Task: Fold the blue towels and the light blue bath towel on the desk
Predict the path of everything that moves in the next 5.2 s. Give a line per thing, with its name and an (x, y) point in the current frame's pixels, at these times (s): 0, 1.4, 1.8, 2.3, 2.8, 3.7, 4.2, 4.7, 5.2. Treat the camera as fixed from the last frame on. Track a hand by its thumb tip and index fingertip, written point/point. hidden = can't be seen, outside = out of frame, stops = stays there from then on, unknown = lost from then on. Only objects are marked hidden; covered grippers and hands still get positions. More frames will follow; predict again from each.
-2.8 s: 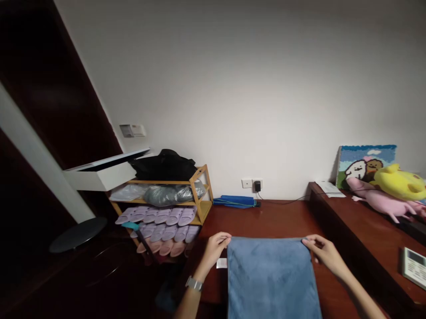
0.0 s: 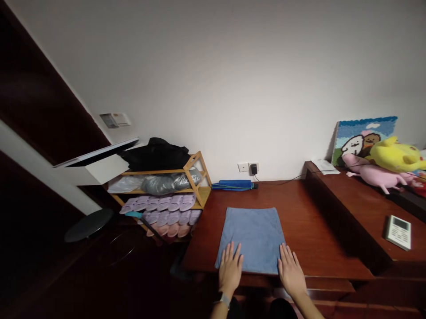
left hand: (241, 257)/(240, 244) (225, 254)/(224, 242) (226, 255)/(221, 241) (266, 237)/(265, 224) (233, 230)/(230, 221) (232, 229)/(230, 221) (264, 217)/(264, 211) (231, 214)/(231, 207) (232, 216)/(231, 207)
right hand: (278, 260)/(279, 246) (274, 254)/(277, 241) (274, 238)/(275, 227) (273, 235)/(275, 225) unknown

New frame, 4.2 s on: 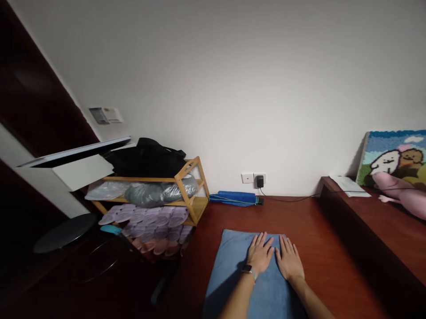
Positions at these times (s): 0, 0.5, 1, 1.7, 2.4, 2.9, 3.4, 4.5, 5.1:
left hand: (273, 247)/(273, 237) (232, 238)/(232, 227) (233, 240)/(232, 227) (253, 241)/(252, 229) (227, 236)/(229, 227) (240, 237)/(242, 227) (231, 235)/(232, 225) (232, 239)/(230, 228) (233, 238)/(230, 228)

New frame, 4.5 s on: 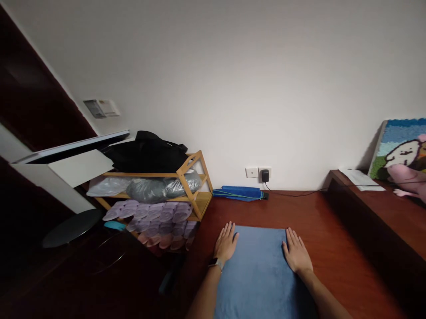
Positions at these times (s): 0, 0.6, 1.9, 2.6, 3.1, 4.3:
left hand: (237, 234)/(234, 223) (238, 234)/(234, 223) (238, 257)/(232, 243) (237, 256)/(233, 242) (287, 276)/(284, 255) (239, 273)/(235, 255)
right hand: (283, 242)/(287, 230) (285, 248)/(289, 236) (286, 251)/(289, 238) (289, 271)/(294, 254) (289, 272)/(292, 254) (293, 302)/(296, 278)

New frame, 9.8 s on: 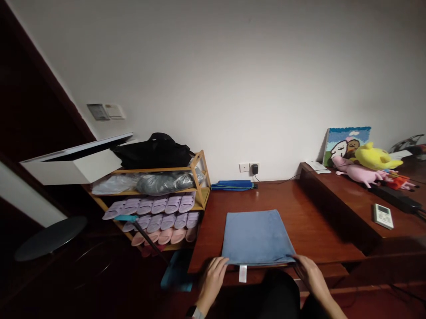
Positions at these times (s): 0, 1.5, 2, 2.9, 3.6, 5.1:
left hand: (224, 263)/(230, 260) (236, 207)/(239, 205) (262, 214)/(261, 206) (243, 212)/(240, 204) (239, 214)/(234, 208) (239, 229)/(233, 221)
right hand: (297, 263)/(291, 256) (274, 206)/(273, 203) (273, 212)/(274, 206) (272, 213)/(273, 206) (273, 213)/(274, 206) (277, 229)/(279, 220)

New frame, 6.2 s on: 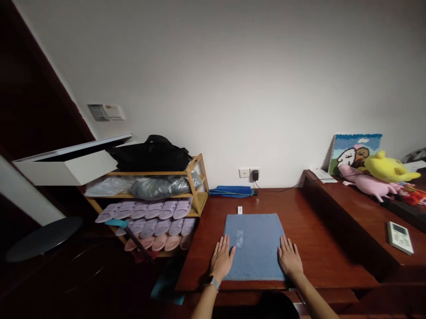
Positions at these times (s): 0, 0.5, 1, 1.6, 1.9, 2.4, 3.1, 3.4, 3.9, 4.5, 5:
left hand: (234, 248)/(229, 237) (241, 256)/(236, 242) (256, 254)/(251, 241) (227, 260)/(220, 245) (251, 244)/(246, 230) (238, 235)/(232, 226) (235, 234)/(227, 225) (267, 226)/(263, 216) (233, 224)/(228, 216) (244, 226)/(241, 215) (235, 237)/(230, 227)
right hand: (279, 249)/(282, 239) (281, 263)/(283, 249) (281, 263)/(283, 250) (278, 242)/(280, 232) (276, 241)/(279, 231) (276, 243)/(280, 233) (270, 223)/(272, 216) (271, 224)/(273, 217) (271, 224)/(273, 216) (272, 230)/(274, 222) (273, 230)/(275, 222)

